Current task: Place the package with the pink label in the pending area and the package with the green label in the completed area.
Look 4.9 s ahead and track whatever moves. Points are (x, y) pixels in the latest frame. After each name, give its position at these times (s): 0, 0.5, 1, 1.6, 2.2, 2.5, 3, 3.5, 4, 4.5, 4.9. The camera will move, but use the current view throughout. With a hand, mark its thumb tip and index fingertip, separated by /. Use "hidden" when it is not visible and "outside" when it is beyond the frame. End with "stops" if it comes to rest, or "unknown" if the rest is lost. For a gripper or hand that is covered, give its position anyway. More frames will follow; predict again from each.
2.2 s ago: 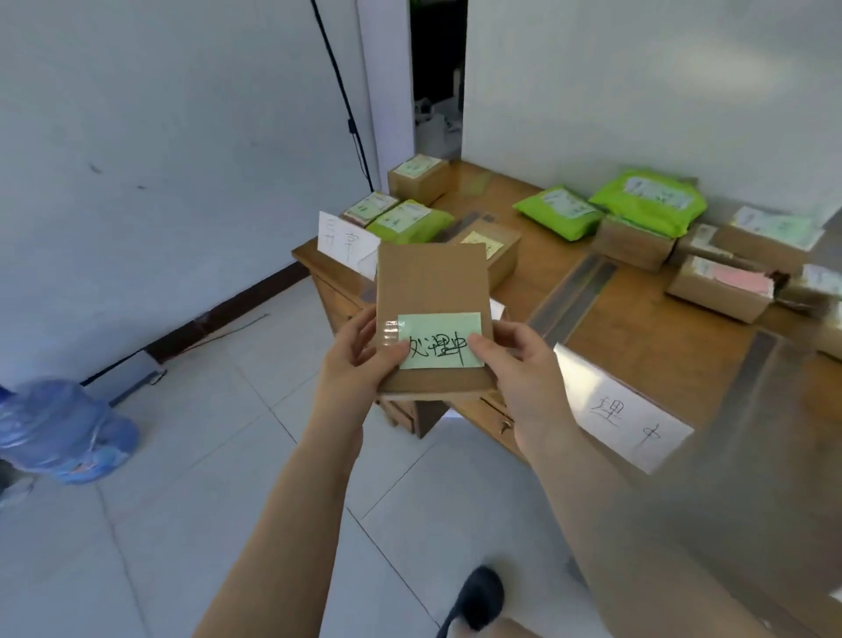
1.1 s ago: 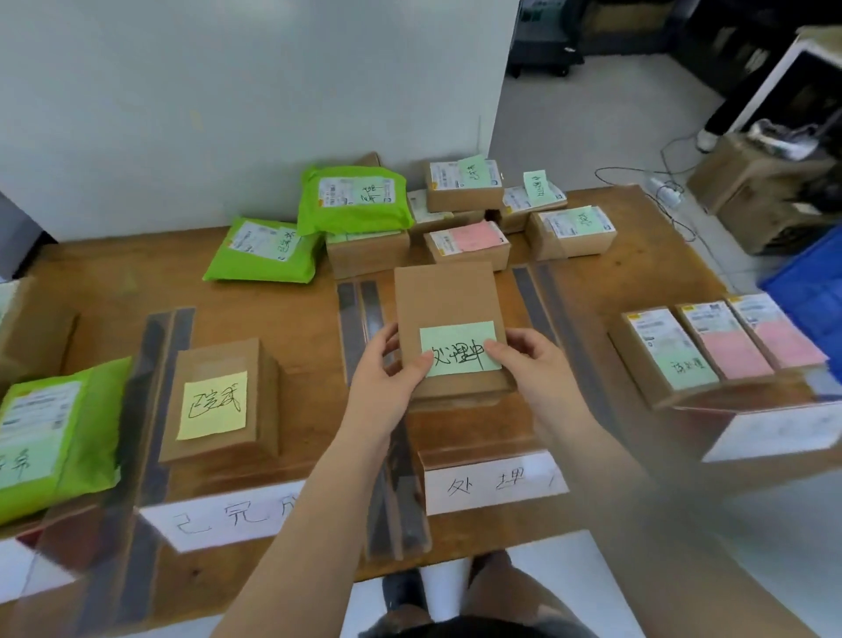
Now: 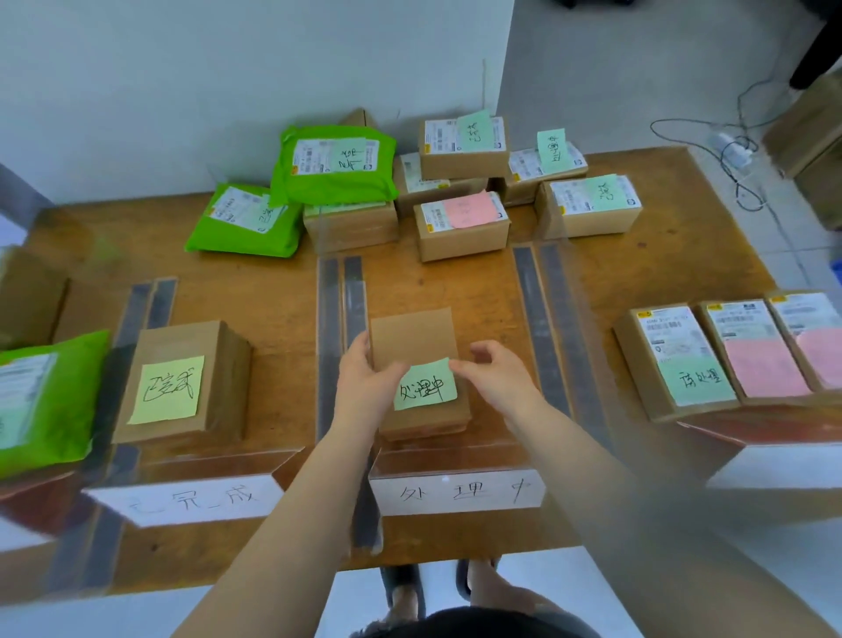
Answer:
small cardboard box with pink note: (462, 224) (462, 224) (462, 224) (462, 217) (472, 144) (502, 82) (547, 108) (541, 125) (554, 96) (554, 104) (586, 234)
small cardboard box with green 已完成 note: (463, 146) (463, 146) (463, 146) (463, 146) (463, 146) (463, 145) (464, 144) (460, 149) (458, 130) (418, 166) (443, 283)
left hand: (402, 360)/(379, 329) (437, 195)/(402, 146) (442, 178)/(418, 142) (439, 224)/(414, 211) (438, 146)/(415, 121) (468, 66)/(454, 31) (453, 141)/(435, 125) (446, 140)/(420, 135) (439, 104)/(412, 94) (376, 107)/(347, 100) (389, 210)/(364, 197)
right hand: (448, 357)/(468, 341) (512, 180)/(530, 134) (513, 182)/(520, 143) (465, 219)/(495, 195) (479, 150)/(505, 133) (520, 95)/(536, 87) (554, 111)/(573, 130) (544, 135)/(559, 141) (559, 116)/(572, 120) (569, 140)/(568, 137) (617, 280)/(592, 255)

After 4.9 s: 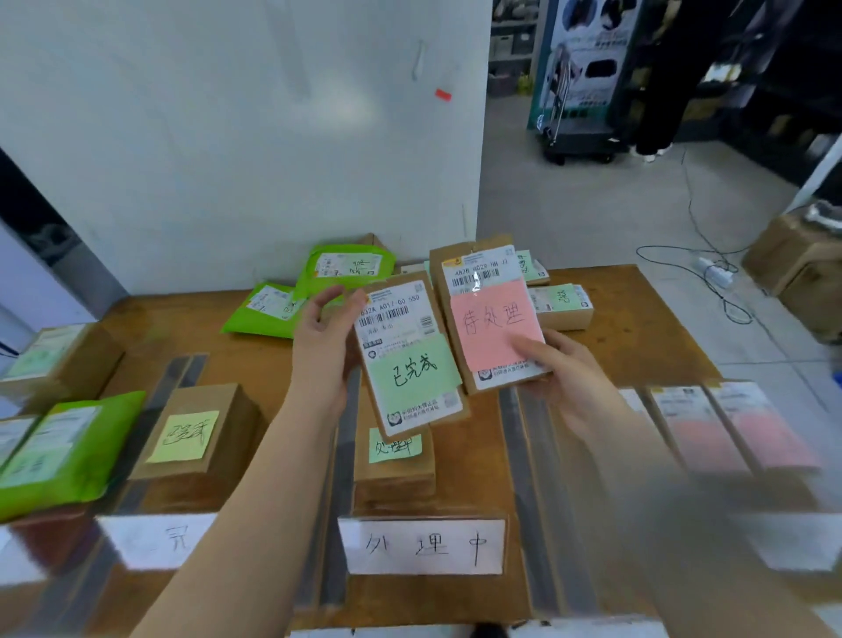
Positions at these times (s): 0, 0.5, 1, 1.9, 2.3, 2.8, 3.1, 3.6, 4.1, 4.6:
small cardboard box with pink note: (491, 314) (551, 460) (690, 467) (643, 349) (582, 346) (572, 369) (590, 354) (584, 353) stops
small cardboard box with green 已完成 note: (409, 355) (436, 506) (589, 519) (581, 374) (545, 357) (542, 360) (550, 360) (584, 460) (425, 631) outside
left hand: (360, 296)/(347, 289) (385, 427)/(376, 426) (566, 439)/(560, 446) (558, 309)/(556, 319) (520, 298)/(518, 307) (515, 303)/(512, 310) (523, 303)/(519, 311) (553, 409)/(554, 409) outside outside
right hand: (507, 344)/(506, 333) (581, 563)/(578, 479) (776, 556)/(768, 497) (694, 362)/(690, 345) (608, 345)/(613, 333) (594, 368)/(599, 363) (601, 330)/(611, 306) (645, 479)/(608, 424) outside/(461, 596) outside

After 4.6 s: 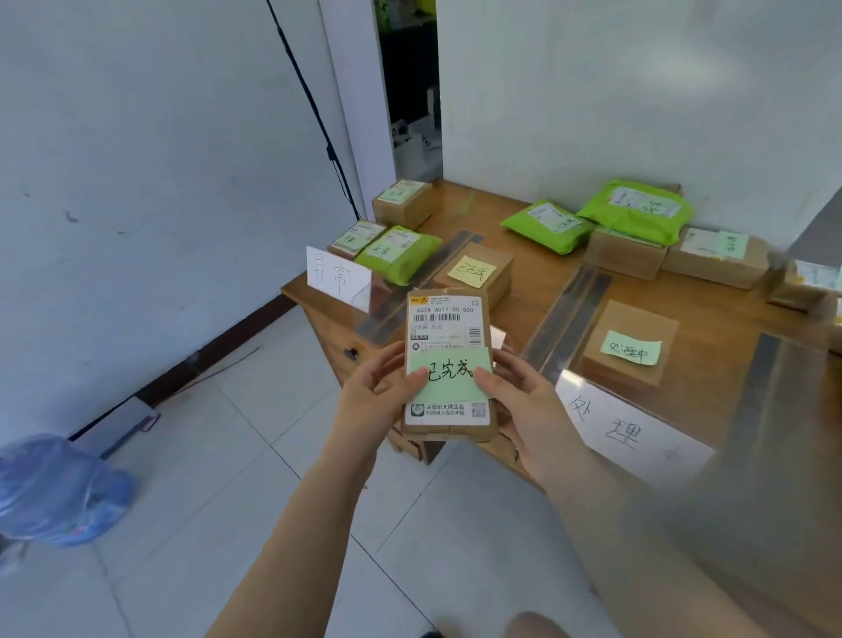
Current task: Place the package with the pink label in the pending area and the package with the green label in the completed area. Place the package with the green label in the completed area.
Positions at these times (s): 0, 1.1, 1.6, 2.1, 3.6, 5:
small cardboard box with green 已完成 note: (447, 364) (521, 272) (517, 294) (513, 297) stops
green mailer bag with green 已完成 note: (549, 225) (549, 225) (549, 225) (549, 225) (533, 222) (513, 178)
left hand: (428, 370)/(414, 344) (501, 266)/(507, 253) (497, 279)/(509, 269) (497, 280)/(510, 269) (509, 217)/(500, 214) (488, 186)/(482, 159)
right hand: (470, 372)/(480, 351) (531, 270)/(548, 270) (526, 293)/(540, 298) (522, 299)/(539, 299) (550, 235)/(561, 245) (517, 197)/(551, 188)

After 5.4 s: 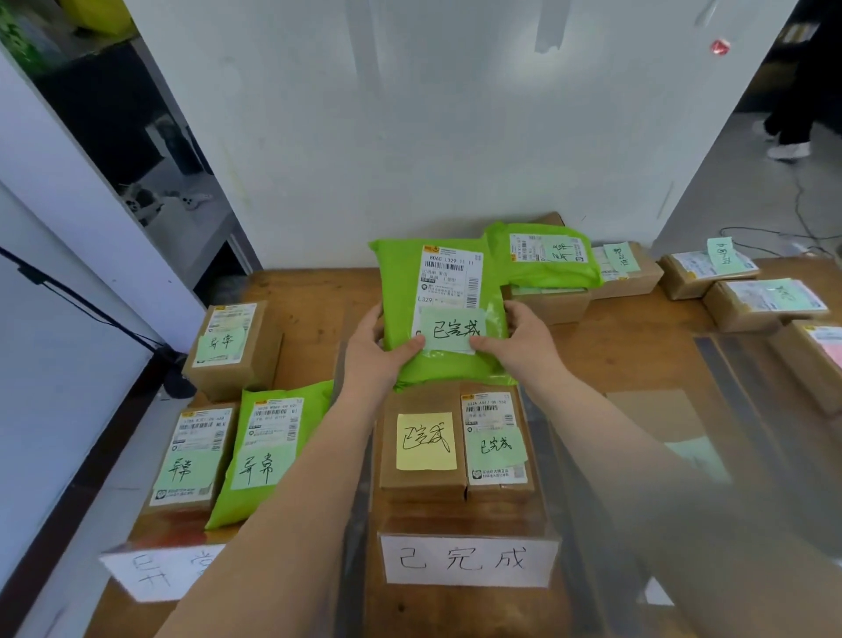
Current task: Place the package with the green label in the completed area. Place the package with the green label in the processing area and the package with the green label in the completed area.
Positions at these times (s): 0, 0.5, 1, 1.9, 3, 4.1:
green mailer bag with green 已完成 note: (442, 309) (435, 318) (432, 361) (394, 350) stops
left hand: (423, 336)/(394, 300) (412, 331)/(397, 309) (415, 374)/(400, 358) (615, 327)/(585, 289) (834, 303)/(805, 273) outside
right hand: (466, 340)/(490, 305) (452, 336)/(469, 314) (448, 382)/(463, 362) (673, 336)/(667, 300) outside outside

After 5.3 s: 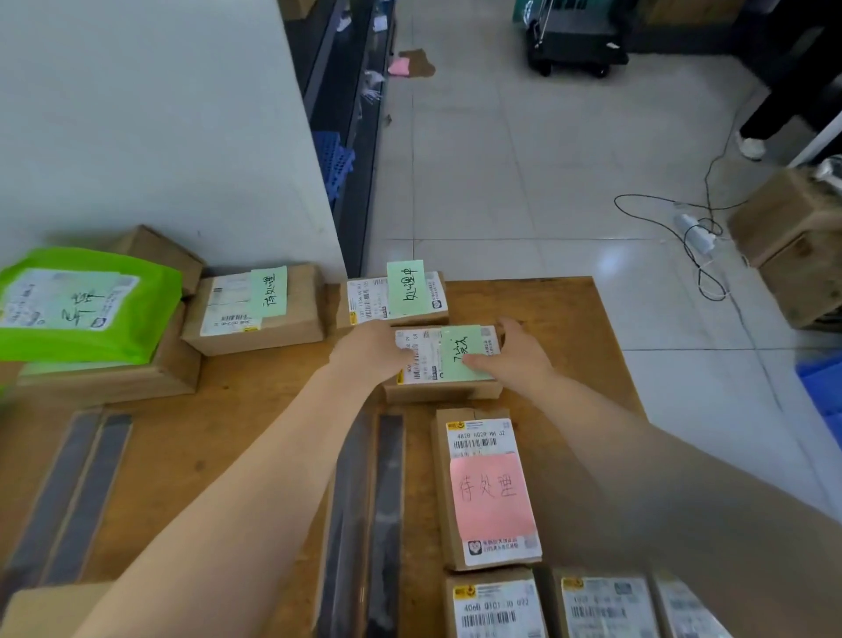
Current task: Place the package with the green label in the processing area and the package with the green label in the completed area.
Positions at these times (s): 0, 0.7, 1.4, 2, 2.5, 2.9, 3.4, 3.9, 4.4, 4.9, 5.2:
small cardboard box with green 已完成 note: (442, 362) (485, 279) (486, 271) (509, 266) (562, 615) hidden hidden hidden hidden outside (152, 616)
small cardboard box with shipping label and green 处理中 note: (393, 301) (393, 301) (404, 292) (386, 258) outside hidden hidden hidden hidden outside outside
left hand: (408, 347)/(397, 349) (393, 297)/(382, 266) (384, 307)/(359, 297) (349, 274)/(308, 253) outside unknown
right hand: (463, 358)/(495, 319) (507, 285)/(544, 252) (488, 296)/(516, 287) (508, 310)/(532, 297) outside/(564, 579) unknown

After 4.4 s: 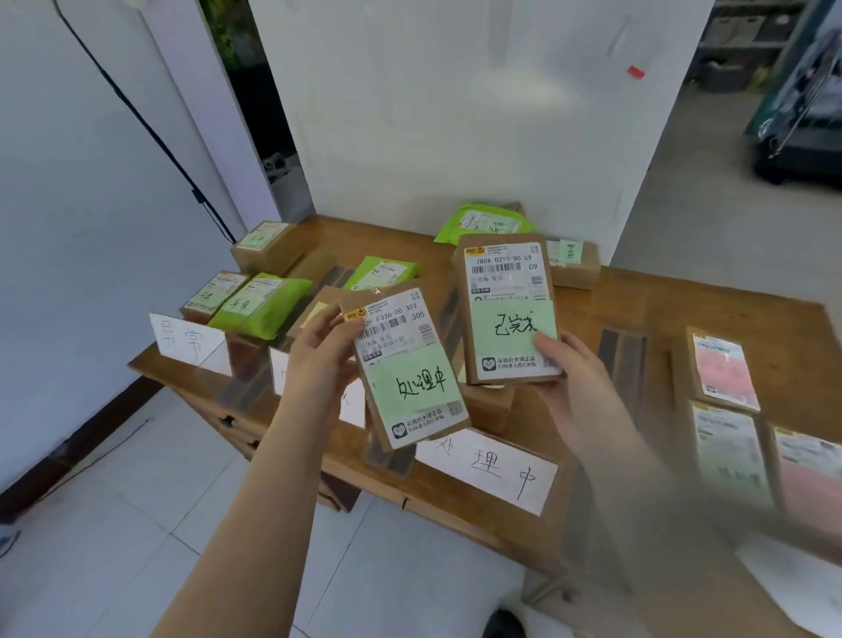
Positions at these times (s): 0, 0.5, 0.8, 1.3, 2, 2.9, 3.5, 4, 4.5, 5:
small cardboard box with green 已完成 note: (509, 309) (605, 271) (636, 272) (647, 282) (590, 278) (286, 301) (304, 275) (385, 252) (412, 268) (418, 288)
small cardboard box with shipping label and green 处理中 note: (405, 367) (518, 331) (553, 351) (574, 387) (562, 395) stops
left hand: (362, 320)/(351, 303) (491, 293)/(478, 279) (536, 316)/(529, 303) (575, 349)/(562, 341) (537, 289)/(542, 291) (259, 322)/(255, 303) (275, 290)/(281, 275) (360, 263)/(366, 250) (391, 279)/(396, 275) (400, 293)/(400, 290)
right hand: (530, 337)/(527, 325) (618, 292)/(613, 292) (645, 290)/(645, 294) (652, 302)/(650, 306) (600, 299)/(594, 300) (291, 320)/(309, 315) (303, 290)/(324, 289) (384, 264)/(399, 266) (411, 277)/(422, 278) (420, 301)/(430, 302)

